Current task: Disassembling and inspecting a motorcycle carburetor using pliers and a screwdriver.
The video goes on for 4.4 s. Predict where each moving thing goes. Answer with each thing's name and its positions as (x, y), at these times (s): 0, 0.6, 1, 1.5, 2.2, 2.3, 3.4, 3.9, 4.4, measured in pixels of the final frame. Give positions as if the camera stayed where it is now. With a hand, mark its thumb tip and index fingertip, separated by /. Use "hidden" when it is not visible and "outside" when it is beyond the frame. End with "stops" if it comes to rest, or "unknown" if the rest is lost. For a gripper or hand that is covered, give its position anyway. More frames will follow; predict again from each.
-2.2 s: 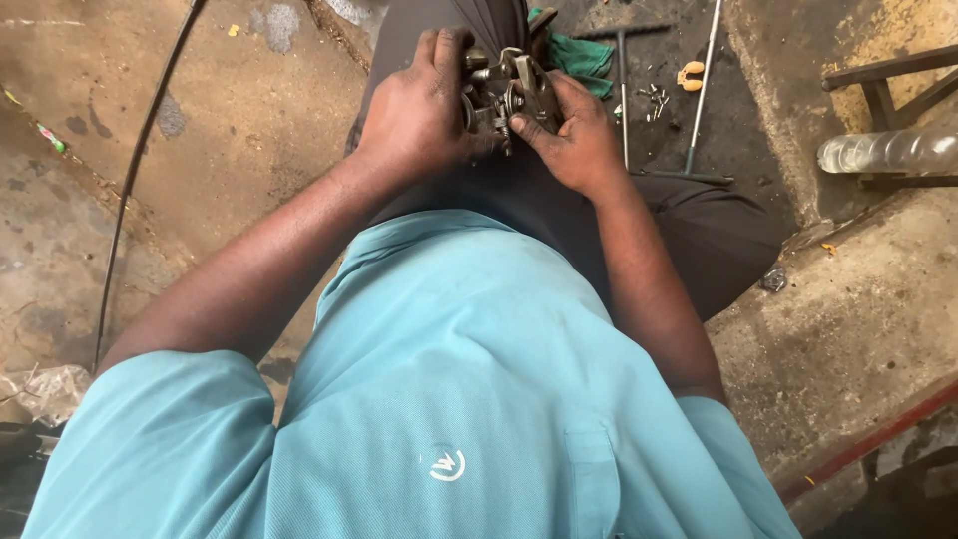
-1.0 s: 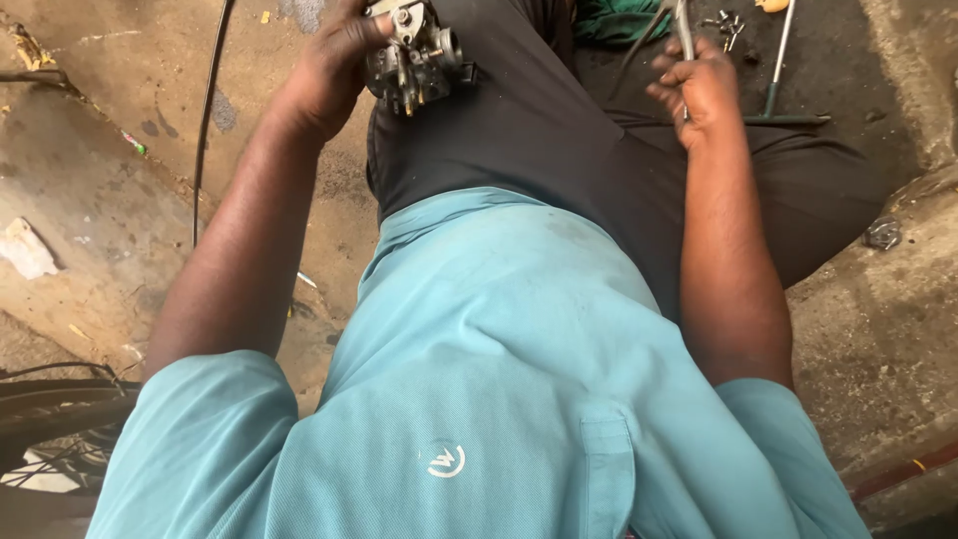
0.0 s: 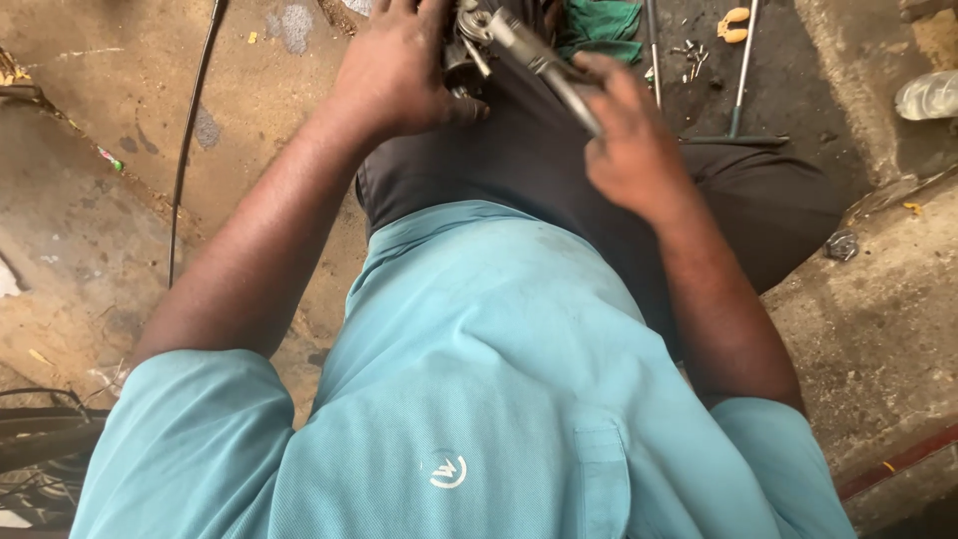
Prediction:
metal carburetor: (464, 45) (482, 54) (479, 51) (469, 61) (469, 68) (467, 72) (480, 64) (493, 34) (505, 45)
steel pliers: (536, 63) (530, 69) (533, 69) (528, 68) (528, 81) (528, 82) (555, 70) (583, 115) (564, 138)
left hand: (473, 111)/outside (488, 120)/outside (469, 117)/outside (466, 119)/(467, 2) (460, 128)/(465, 13) (458, 123)/(472, 15) (482, 91)/(466, 9) (470, 58)/(495, 23) (474, 83)/(515, 34)
right hand: (602, 137)/(570, 84) (584, 156)/(563, 100) (588, 136)/(570, 96) (597, 128)/(577, 97) (593, 132)/(558, 97) (599, 121)/(563, 91) (600, 123)/(574, 84) (610, 177)/(583, 146) (601, 176)/(563, 162)

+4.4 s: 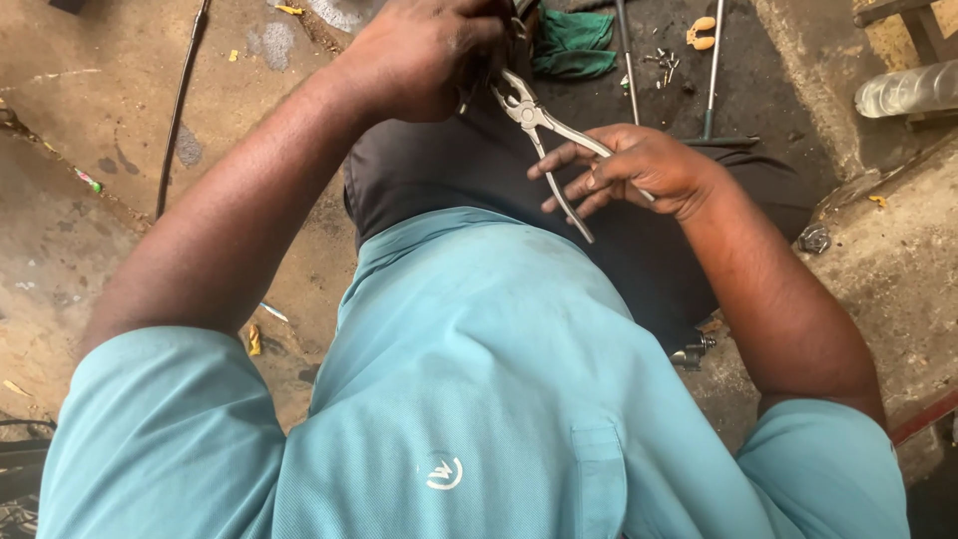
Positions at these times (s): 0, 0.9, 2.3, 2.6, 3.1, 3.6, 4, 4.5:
metal carburetor: (491, 52) (487, 54) (486, 51) (485, 49) (526, 27) (496, 25) (472, 47) (483, 50)
steel pliers: (551, 142) (538, 128) (542, 120) (561, 119) (621, 108) hidden hidden hidden
left hand: (461, 90)/(500, 42) (456, 84)/(493, 46) (464, 77)/(496, 47) (480, 73)/(497, 19) (516, 58)/outside (483, 61)/outside (463, 83)/(474, 15) (466, 86)/(479, 12)
right hand: (589, 178)/(551, 165) (591, 187)/(553, 162) (599, 174)/(563, 150) (612, 171)/(597, 143) (622, 132)/(628, 120) (515, 11)/(535, 12) (485, 40)/(515, 23) (497, 59)/(510, 38)

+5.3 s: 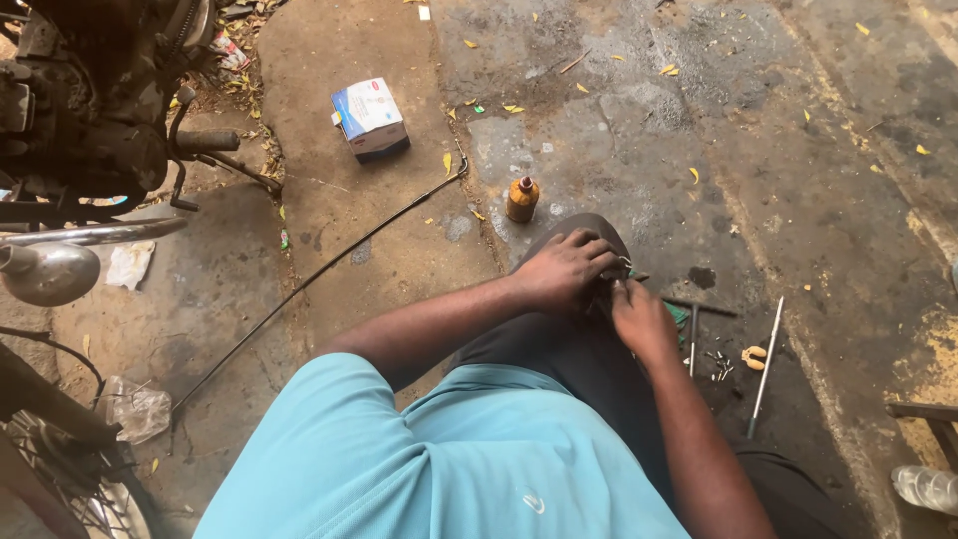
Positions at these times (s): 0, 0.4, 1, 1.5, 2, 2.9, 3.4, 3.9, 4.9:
metal carburetor: (609, 284) (606, 281) (608, 278) (608, 276) (604, 273) stops

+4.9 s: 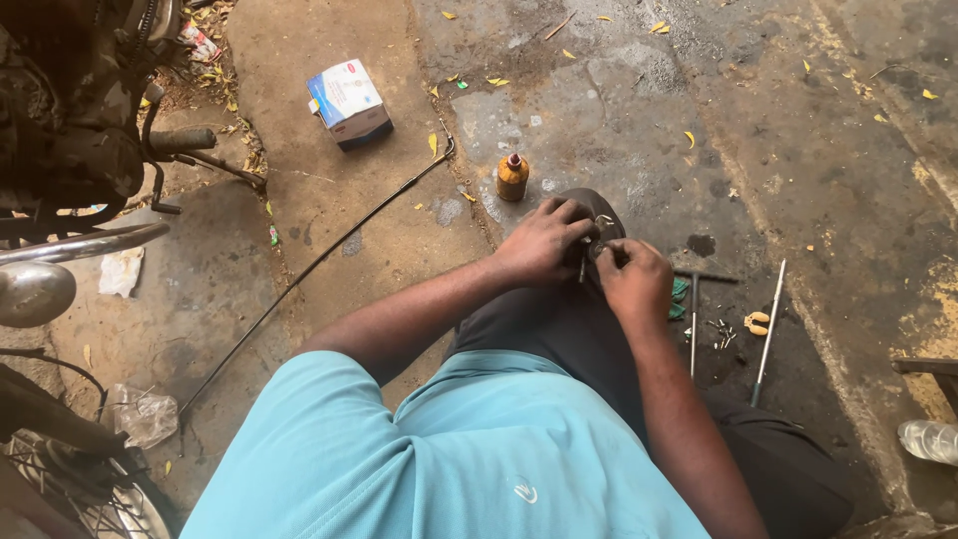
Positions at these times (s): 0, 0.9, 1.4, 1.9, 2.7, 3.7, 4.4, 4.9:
metal carburetor: (591, 247) (570, 245) (577, 246) (567, 252) (573, 246) (735, 323) (859, 255) (772, 259)
steel pliers: hidden (622, 348) (628, 342) (636, 331) (661, 321) hidden (645, 372) (645, 372)
left hand: (575, 270)/(597, 231) (561, 270)/(575, 237) (566, 270)/(582, 232) (560, 275)/(579, 236) (578, 267)/(585, 220) (738, 336)/(798, 209) (841, 273)/(909, 118) (757, 274)/(822, 180)
right hand: (604, 250)/(612, 247) (668, 350)/(668, 357) (614, 350)/(637, 359) (649, 334)/(651, 343) (663, 326)/(675, 318) (784, 342)/(780, 277) (853, 235)/(877, 183) (791, 306)/(823, 247)

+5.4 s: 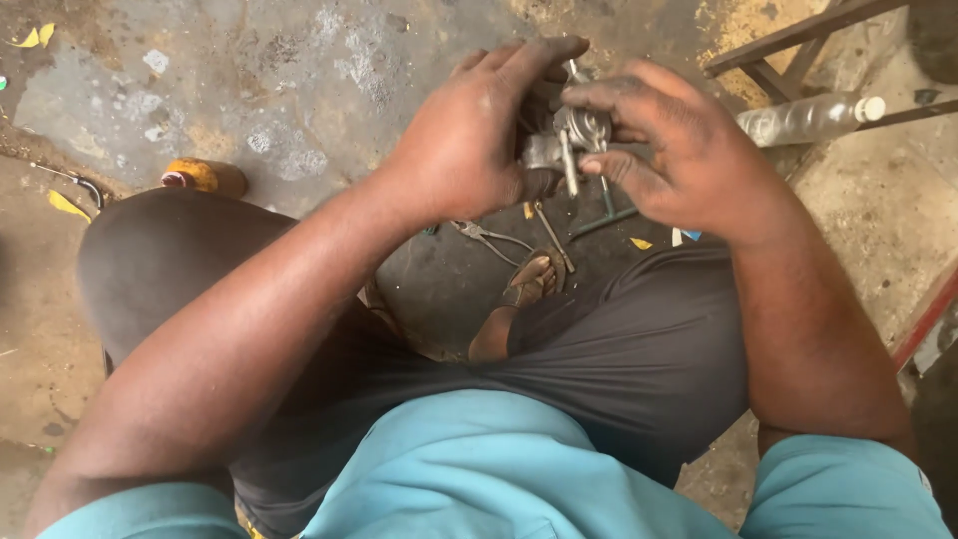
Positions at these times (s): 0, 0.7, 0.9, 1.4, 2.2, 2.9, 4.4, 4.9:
metal carburetor: (560, 132) (555, 114) (557, 120) (560, 109) (526, 67) (494, 140) hidden hidden
left hand: (550, 174)/(576, 40) (561, 160)/(565, 58) (546, 151)/(558, 29) (541, 130)/(559, 27) (577, 113)/(526, 19) (509, 96)/(476, 108) unknown
right hand: (585, 170)/(569, 99) (582, 142)/(570, 80) (567, 139)/(571, 82) (567, 112)/(587, 77) (561, 156)/(553, 126) (538, 126)/(546, 121) unknown

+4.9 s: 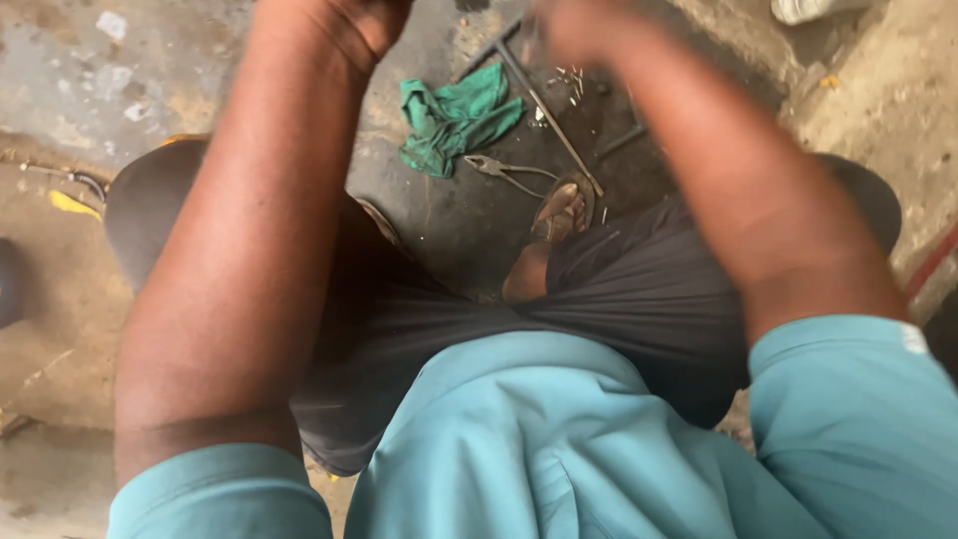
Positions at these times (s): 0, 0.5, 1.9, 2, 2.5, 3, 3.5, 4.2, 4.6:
right hand: (529, 54)/(527, 28) (747, 62)/(753, 44) outside outside outside outside outside outside outside

